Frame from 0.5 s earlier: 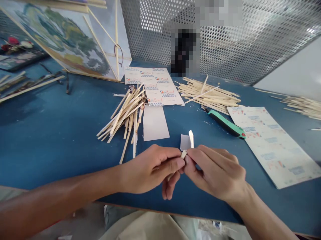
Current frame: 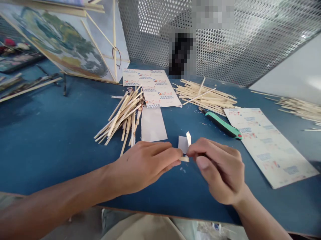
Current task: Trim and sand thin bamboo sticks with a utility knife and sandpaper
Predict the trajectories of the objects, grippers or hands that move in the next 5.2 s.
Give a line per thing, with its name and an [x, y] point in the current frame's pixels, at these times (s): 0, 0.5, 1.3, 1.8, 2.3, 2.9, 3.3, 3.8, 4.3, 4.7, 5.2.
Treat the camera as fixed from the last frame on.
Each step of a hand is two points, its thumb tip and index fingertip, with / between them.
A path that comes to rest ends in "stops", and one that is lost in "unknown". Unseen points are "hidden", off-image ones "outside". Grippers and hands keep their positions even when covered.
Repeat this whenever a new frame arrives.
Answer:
short thin bamboo stick: [184, 159] [174, 141] [168, 141] [181, 135] [220, 144] [187, 136] [178, 128] [179, 131] [208, 171] [217, 190] [215, 174]
green and black utility knife: [222, 124] [222, 122] [200, 153] [211, 137] [318, 97] [211, 136] [196, 126] [196, 122] [240, 122] hidden [266, 200]
left hand: [178, 162]/[177, 164] [174, 146]/[180, 158] [173, 145]/[172, 160] [189, 137]/[189, 154] [226, 163]/[222, 188] [190, 148]/[199, 163] [192, 129]/[193, 133] [191, 130]/[193, 141] [215, 194]/[215, 205] [215, 212]/[215, 223] [210, 197]/[213, 203]
right hand: [199, 156]/[191, 164] [217, 121]/[221, 116] [201, 159]/[201, 139] [201, 141]/[217, 140] [288, 95]/[277, 102] [205, 135]/[203, 134] [182, 123]/[189, 124] [183, 118]/[188, 119] [220, 108]/[215, 113] [240, 189]/[239, 188] [230, 171]/[230, 173]

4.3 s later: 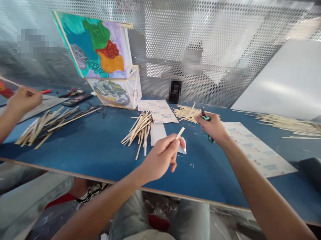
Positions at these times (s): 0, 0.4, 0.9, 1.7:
short thin bamboo stick: [180, 134] [185, 143] [187, 142] [175, 136]
green and black utility knife: [207, 125] [210, 146] [205, 147] [213, 113]
left hand: [181, 139]/[185, 148] [184, 149]/[187, 159] [184, 149]/[189, 156] [179, 141]/[183, 152]
right hand: [197, 119]/[196, 122] [194, 142]/[191, 140] [196, 142]/[195, 142] [206, 114]/[206, 116]

